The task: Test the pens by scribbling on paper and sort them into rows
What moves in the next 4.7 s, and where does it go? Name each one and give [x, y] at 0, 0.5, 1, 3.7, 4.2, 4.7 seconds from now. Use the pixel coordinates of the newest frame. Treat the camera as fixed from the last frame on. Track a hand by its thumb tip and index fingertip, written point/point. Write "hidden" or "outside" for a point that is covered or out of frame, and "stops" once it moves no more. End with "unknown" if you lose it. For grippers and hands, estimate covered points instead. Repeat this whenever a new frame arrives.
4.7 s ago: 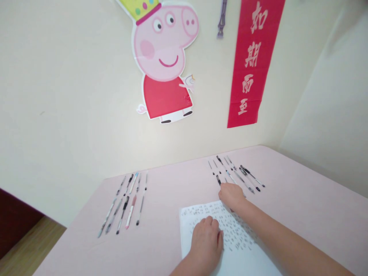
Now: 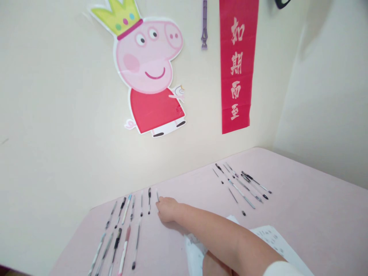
thin pen refill: [218, 176] [218, 176] [218, 176] [150, 236] [147, 245] [147, 245]
right hand: [159, 215]/[158, 209] [156, 212]/[155, 204] [162, 216]/[160, 202] [144, 258]/[145, 244] [162, 231]/[162, 222] [230, 193]/[227, 189]

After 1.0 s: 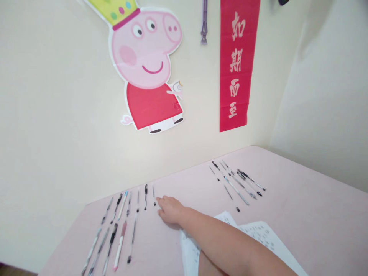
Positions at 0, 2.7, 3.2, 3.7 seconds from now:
thin pen refill: [214, 173] [145, 231] [142, 240] [142, 240]
right hand: [158, 212]/[156, 199] [139, 252]/[140, 239] [157, 226]/[158, 218] [225, 190]/[222, 186]

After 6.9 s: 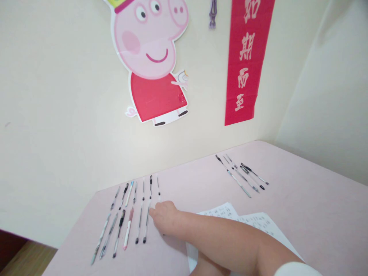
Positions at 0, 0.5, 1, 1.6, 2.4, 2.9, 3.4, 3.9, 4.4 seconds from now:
thin pen refill: hidden [157, 212] [159, 220] stops
black-capped gel pen: [221, 163] [221, 163] [221, 163] [221, 160] [197, 169] [165, 180] [164, 180] [165, 183] [165, 183]
light blue pen: [239, 184] [239, 184] [239, 184] [239, 184] [239, 184] [239, 184] [239, 184] [239, 184] [234, 177]
right hand: [160, 224]/[155, 218] [159, 226]/[154, 218] [164, 201]/[165, 198] [225, 164]/[224, 163] [201, 174]/[198, 170] [168, 189]/[165, 187] [166, 189]/[165, 186] [195, 184]/[191, 173] [241, 183]/[236, 179]

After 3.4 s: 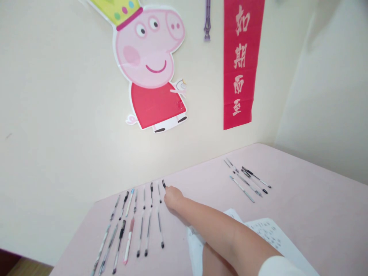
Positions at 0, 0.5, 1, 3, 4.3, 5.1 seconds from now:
light blue pen: [242, 189] [242, 189] [236, 182] [170, 225] stops
thin pen refill: [229, 166] [229, 166] [229, 166] [229, 166] [220, 166] [171, 186]
left hand: [232, 243]/[235, 242] [232, 248]/[234, 253] [233, 248]/[234, 254] unknown
right hand: [167, 196]/[166, 193] [197, 191]/[193, 179] [243, 187]/[238, 183] [171, 214]/[169, 213] [221, 173]/[218, 171] [174, 195]/[172, 191]

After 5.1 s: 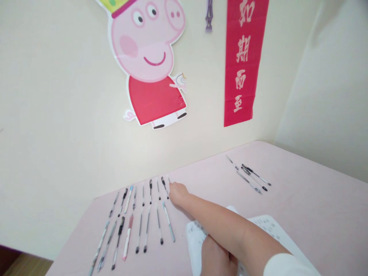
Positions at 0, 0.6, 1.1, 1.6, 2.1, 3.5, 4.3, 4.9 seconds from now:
clear gray pen: [232, 163] [232, 163] [232, 163] [231, 161] [199, 173] [176, 182] stops
left hand: [231, 247]/[237, 238] [231, 247]/[237, 238] [231, 244]/[232, 249] [231, 244]/[231, 249] [231, 244]/[232, 249] [231, 247]/[235, 246] [232, 247]/[233, 254] [233, 249]/[232, 256]
right hand: [173, 192]/[171, 188] [172, 189]/[171, 182] [222, 165]/[220, 163] [235, 166]/[233, 166] [204, 179]/[202, 179] [183, 188]/[184, 190] [229, 183]/[225, 182] [246, 182]/[245, 182]

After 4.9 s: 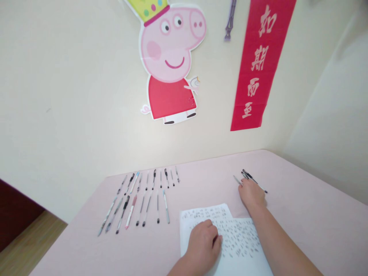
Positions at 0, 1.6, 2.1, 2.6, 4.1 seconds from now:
translucent gray pen: [240, 182] [172, 205] [169, 193] [173, 204] [173, 204]
black-ended gel pen: [246, 176] [246, 176] [246, 176] [246, 176] [189, 192]
left hand: [218, 237]/[217, 243] [220, 239]/[225, 232] unknown
right hand: [243, 185]/[242, 185] [169, 201]/[169, 199] [166, 212]/[164, 213] [178, 192]/[179, 195] [192, 193]/[187, 188]

